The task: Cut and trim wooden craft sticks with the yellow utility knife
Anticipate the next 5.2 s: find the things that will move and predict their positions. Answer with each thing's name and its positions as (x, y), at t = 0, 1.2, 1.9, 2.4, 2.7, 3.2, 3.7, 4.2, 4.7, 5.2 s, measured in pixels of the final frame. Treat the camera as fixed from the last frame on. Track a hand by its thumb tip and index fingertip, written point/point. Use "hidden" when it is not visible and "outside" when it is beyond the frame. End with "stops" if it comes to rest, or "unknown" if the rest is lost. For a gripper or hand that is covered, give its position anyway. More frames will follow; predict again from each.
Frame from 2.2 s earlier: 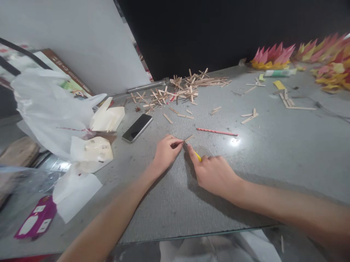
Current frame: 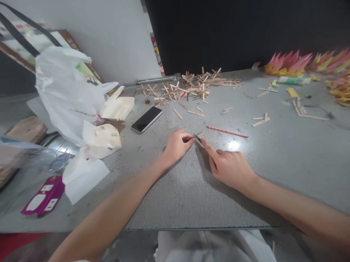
yellow utility knife: (206, 146) (224, 128) (222, 134) (224, 131) (224, 132) (224, 130) (218, 139) (219, 131) (228, 124) (228, 123)
wooden craft stick: (198, 136) (199, 129) (206, 143) (207, 143) (207, 144) (208, 143) (203, 144) stops
left hand: (193, 139)/(195, 140) (198, 136)/(196, 136) (204, 143)/(204, 146) (206, 142)/(206, 144) (206, 144)/(206, 145) (202, 140)/(205, 144) (183, 125)/(187, 126) (177, 114)/(180, 115) (157, 117)/(154, 108) (152, 120)/(139, 103)
right hand: (214, 159)/(203, 138) (223, 137)/(219, 135) (210, 142)/(219, 152) (211, 141)/(217, 150) (211, 141)/(219, 151) (212, 140)/(219, 149) (212, 142)/(217, 147) (218, 135)/(222, 137) (225, 124)/(227, 127) (227, 126)/(226, 130)

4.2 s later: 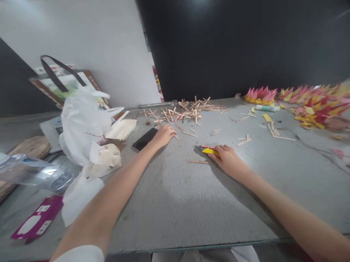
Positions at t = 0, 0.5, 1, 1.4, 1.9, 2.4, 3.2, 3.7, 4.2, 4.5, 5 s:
yellow utility knife: (209, 151) (216, 145) (216, 145) (214, 146) (214, 146) (214, 146) (214, 146) (214, 146) (220, 146) (215, 146) (208, 146)
wooden craft stick: (199, 162) (199, 162) (199, 162) (199, 162) (199, 162) (199, 162) (199, 162) (200, 164) (202, 151) (192, 141) (190, 148)
black smartphone: (144, 140) (152, 134) (150, 134) (150, 134) (150, 135) (150, 135) (146, 138) stops
left hand: (175, 135)/(178, 136) (157, 138)/(155, 129) (153, 140)/(142, 126) (153, 140)/(143, 126) (152, 141)/(143, 127) (153, 141)/(145, 129) (195, 163)/(192, 165) (194, 163)/(195, 169) (197, 155)/(197, 158) (196, 149)/(193, 149) (197, 152)/(192, 153)
right hand: (211, 154)/(215, 156) (216, 145)/(218, 147) (218, 146)/(218, 150) (209, 142)/(210, 145) (192, 135)/(194, 133) (193, 136)/(196, 136) (204, 148)/(203, 148) (201, 165)/(202, 169) (209, 150)/(207, 148) (213, 149)/(213, 145) (212, 149)/(212, 154)

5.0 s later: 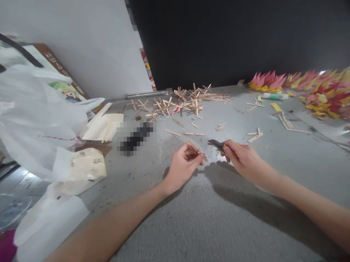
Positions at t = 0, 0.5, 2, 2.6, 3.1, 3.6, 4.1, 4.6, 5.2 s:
yellow utility knife: (221, 147) (220, 161) (206, 158) stops
left hand: (206, 155)/(198, 156) (204, 158)/(201, 154) (196, 154)/(197, 160) (196, 152)/(195, 160) (195, 150)/(195, 158) (196, 152)/(193, 162) stops
right hand: (224, 149)/(222, 155) (218, 163)/(208, 153) (213, 166)/(204, 153) stops

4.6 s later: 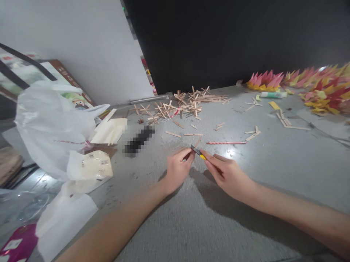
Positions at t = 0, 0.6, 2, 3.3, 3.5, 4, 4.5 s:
yellow utility knife: (202, 156) (202, 157) (206, 157) (224, 144) (223, 145) (227, 144) (221, 146)
wooden craft stick: (196, 146) (196, 146) (193, 145) (193, 158) (209, 160) (209, 157) (203, 154)
left hand: (194, 151)/(193, 161) (194, 151)/(193, 161) (194, 150)/(195, 151) (202, 154)/(205, 151) (211, 162)/(214, 167) (206, 158)/(212, 161) (203, 155)/(202, 155)
right hand: (209, 164)/(200, 153) (208, 164)/(200, 153) (213, 164)/(204, 153) (216, 148)/(215, 147) (213, 151)/(213, 152) (215, 150)/(218, 155) (212, 152)/(217, 158)

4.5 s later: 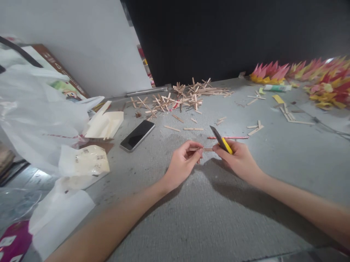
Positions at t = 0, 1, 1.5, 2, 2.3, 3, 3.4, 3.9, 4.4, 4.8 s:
yellow utility knife: (223, 141) (228, 140) (242, 145) (241, 150) (227, 159) (221, 163) (221, 162) (238, 165) (239, 162) (230, 144)
wooden craft stick: (204, 149) (210, 161) (207, 169) (211, 166) (209, 165) (212, 165) (212, 165) (212, 165) (212, 165) (211, 162)
left hand: (204, 151)/(203, 150) (213, 172)/(219, 164) (205, 159)/(210, 160) (203, 163)/(206, 171) (204, 159)/(207, 159) (210, 161)/(205, 163) (209, 161)/(205, 163) (209, 161)/(205, 163) (209, 161)/(205, 163) (207, 159)/(205, 162)
right hand: (214, 147)/(218, 153) (223, 142)/(228, 149) (236, 147)/(242, 154) (237, 153)/(233, 151) (230, 162)/(234, 166) (222, 166)/(228, 168) (222, 164)/(230, 168) (216, 166)/(229, 168) (216, 159)/(226, 166) (221, 153)/(226, 156)

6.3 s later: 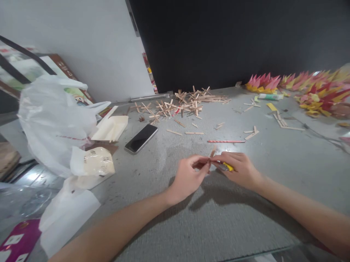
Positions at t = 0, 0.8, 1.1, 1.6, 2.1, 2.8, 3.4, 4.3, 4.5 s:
yellow utility knife: (227, 167) (227, 158) (220, 154) (217, 156) (215, 157) (222, 174) (225, 163) (222, 157) (229, 151)
wooden craft stick: (212, 156) (201, 142) (205, 144) (206, 146) (206, 146) (205, 146) (208, 148) (205, 144) (204, 144)
left hand: (212, 165)/(213, 163) (203, 153)/(202, 151) (204, 155)/(204, 154) (203, 155)/(204, 156) (203, 154)/(204, 155) (204, 153)/(203, 154) (209, 157)/(209, 158) (206, 153)/(204, 154) (206, 154)/(205, 153)
right hand: (224, 165)/(211, 162) (217, 157)/(216, 153) (219, 157)/(213, 152) (218, 159)/(211, 154) (213, 160)/(210, 160) (210, 158)/(208, 164) (216, 159)/(210, 156) (218, 156)/(215, 153) (217, 150)/(218, 153)

